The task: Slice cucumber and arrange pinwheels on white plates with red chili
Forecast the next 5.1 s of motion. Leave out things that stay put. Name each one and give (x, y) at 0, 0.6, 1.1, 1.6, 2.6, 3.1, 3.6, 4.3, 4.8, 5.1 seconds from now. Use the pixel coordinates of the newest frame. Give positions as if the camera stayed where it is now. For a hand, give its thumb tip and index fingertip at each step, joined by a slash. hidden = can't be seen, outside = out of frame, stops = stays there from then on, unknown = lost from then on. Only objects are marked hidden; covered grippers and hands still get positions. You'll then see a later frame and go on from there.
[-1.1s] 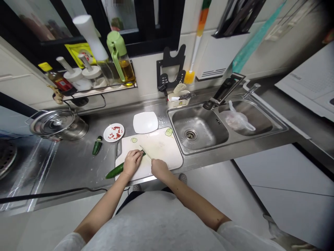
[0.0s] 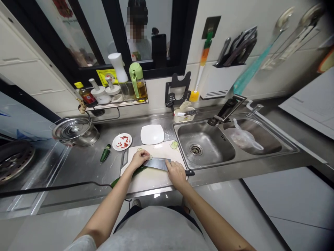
kitchen knife with black handle: (164, 165) (170, 163) (166, 159) (156, 164) (151, 166) (151, 166) (151, 166) (152, 166) (154, 167) (157, 164)
long green cucumber: (134, 173) (134, 173) (134, 173) (126, 176) stops
thin cucumber slice: (150, 157) (143, 151) stops
left hand: (151, 156)/(149, 156) (142, 150)/(143, 148) (137, 149)/(138, 149) (147, 165)/(149, 163) (147, 166)/(149, 165) (147, 167)/(148, 166) (147, 166)/(149, 165) (147, 166)/(149, 165) (147, 166)/(149, 164) (140, 158)/(139, 154)
right hand: (170, 167)/(166, 161) (175, 169)/(174, 162) (171, 167)/(170, 166) (160, 171)/(160, 172) (159, 178)/(156, 177) (158, 177)/(155, 176) (158, 178)/(155, 177) (159, 179)/(156, 177) (158, 174)/(158, 173) (162, 172)/(162, 165)

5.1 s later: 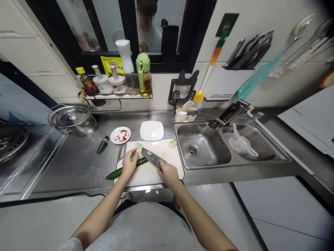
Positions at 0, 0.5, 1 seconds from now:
kitchen knife with black handle: (156, 160) (162, 164) (164, 165)
left hand: (138, 153)/(138, 149) (150, 153)/(150, 151) (152, 152)/(151, 152)
right hand: (159, 169)/(160, 162) (164, 171)/(163, 161) (168, 173)/(167, 163)

